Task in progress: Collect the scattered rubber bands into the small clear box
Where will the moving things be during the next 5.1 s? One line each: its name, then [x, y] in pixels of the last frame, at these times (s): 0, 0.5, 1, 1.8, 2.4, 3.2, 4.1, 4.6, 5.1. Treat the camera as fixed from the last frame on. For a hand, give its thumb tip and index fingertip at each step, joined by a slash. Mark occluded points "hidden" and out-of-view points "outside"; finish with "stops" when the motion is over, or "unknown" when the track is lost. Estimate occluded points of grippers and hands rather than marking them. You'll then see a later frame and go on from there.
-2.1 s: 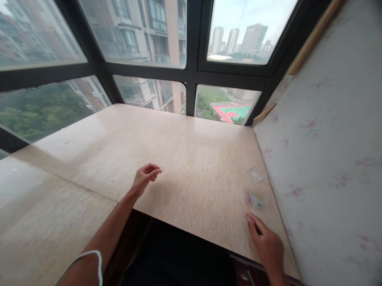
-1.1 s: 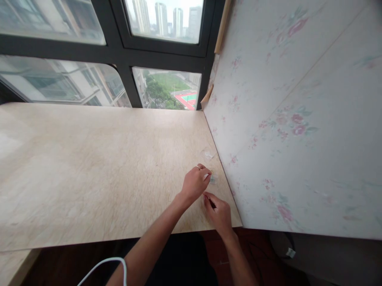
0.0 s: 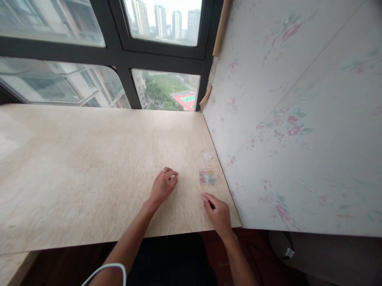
clear plastic lid with white label: [207, 155] [207, 155] [204, 154] [183, 160] [172, 176] [207, 177] stops
left hand: [177, 175]/[179, 175] [134, 184]/[137, 184] [133, 182]/[136, 182] [135, 183]/[139, 180] [168, 189]/[163, 162] [206, 186]/[204, 165] [208, 185]/[205, 167] stops
right hand: [205, 198]/[200, 194] [210, 180]/[207, 177] [199, 157]/[202, 146] [191, 150]/[174, 156] [181, 162]/[162, 169] [212, 183]/[214, 167] stops

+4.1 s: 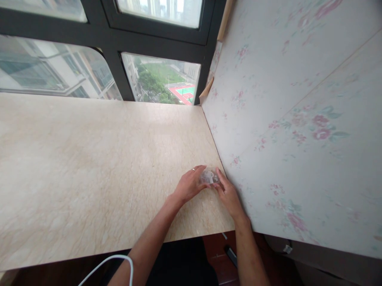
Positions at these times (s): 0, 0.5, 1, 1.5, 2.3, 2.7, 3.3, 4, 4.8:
left hand: [210, 186]/[207, 167] [209, 185]/[205, 167] [207, 184]/[205, 169] [207, 185]/[205, 170] [178, 195]/[178, 180] [100, 205]/[111, 201] [93, 215]/[97, 219] [98, 212]/[102, 215] [95, 213]/[102, 213]
right hand: [214, 182]/[216, 168] [214, 182]/[216, 168] [213, 182]/[215, 168] [212, 182]/[214, 169] [197, 196]/[192, 184] [149, 198]/[155, 211] [149, 201]/[158, 219] [151, 200]/[159, 219] [206, 185]/[204, 168]

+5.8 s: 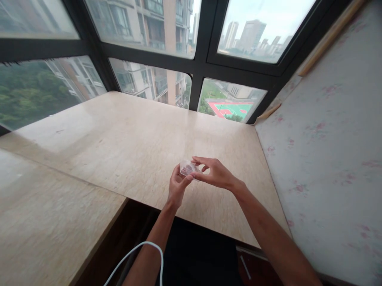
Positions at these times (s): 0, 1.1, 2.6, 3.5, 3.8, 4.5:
small clear plastic box: [188, 169] [186, 171] [142, 154] [154, 155] [205, 171] [254, 189]
clear plastic lid with white label: [188, 167] [193, 170] [236, 184] [250, 192] [267, 190] [265, 177]
bunch of colored rubber bands: [188, 170] [186, 170] [151, 155] [153, 156] stops
left hand: [192, 174]/[189, 163] [189, 178]/[190, 163] [149, 158]/[142, 153] [154, 156]/[152, 148] [208, 175]/[200, 163] [262, 202]/[251, 182]
right hand: [192, 175]/[188, 159] [199, 172]/[190, 168] [241, 180]/[230, 176] [255, 189]/[244, 183] [277, 187]/[264, 185] [276, 175]/[263, 172]

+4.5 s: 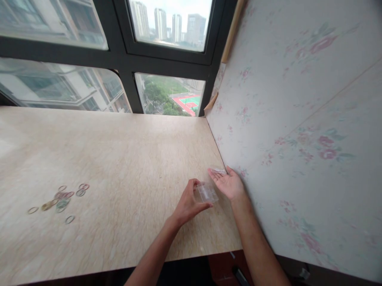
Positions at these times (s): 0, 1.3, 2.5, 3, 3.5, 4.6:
small clear plastic box: [205, 193] [210, 190] [217, 192] stops
bunch of colored rubber bands: [62, 199] [62, 199] [54, 203] [80, 192] [83, 195] [68, 202]
left hand: [212, 206]/[201, 186] [211, 199]/[207, 182] [55, 206]/[21, 204] [91, 194]/[83, 180] [102, 199]/[99, 183] [41, 174]/[51, 187]
right hand: [225, 168]/[215, 167] [228, 170]/[218, 169] [201, 218]/[197, 211] [190, 219]/[188, 211] [181, 216]/[181, 210] [184, 216]/[185, 210]

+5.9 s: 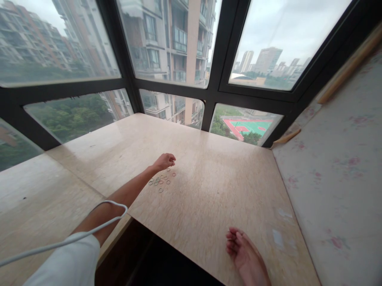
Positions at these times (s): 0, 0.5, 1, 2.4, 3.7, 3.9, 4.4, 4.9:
left hand: [174, 164]/[176, 162] [175, 162]/[178, 163] [174, 162]/[173, 163] [171, 166]/[172, 167] [161, 160]/[160, 160] [163, 167]/[163, 165] [154, 168]/[155, 170] [160, 182]/[159, 181]
right hand: [236, 233]/[232, 229] [190, 158]/[190, 160] [199, 178]/[198, 178] [199, 182]/[195, 182] stops

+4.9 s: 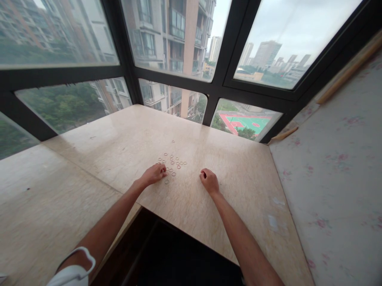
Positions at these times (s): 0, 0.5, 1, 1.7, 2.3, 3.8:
left hand: [166, 174]/[165, 173] [171, 169]/[171, 169] [177, 167]/[176, 166] [167, 175]/[167, 176] [163, 167]/[165, 169] [166, 164]/[166, 160]

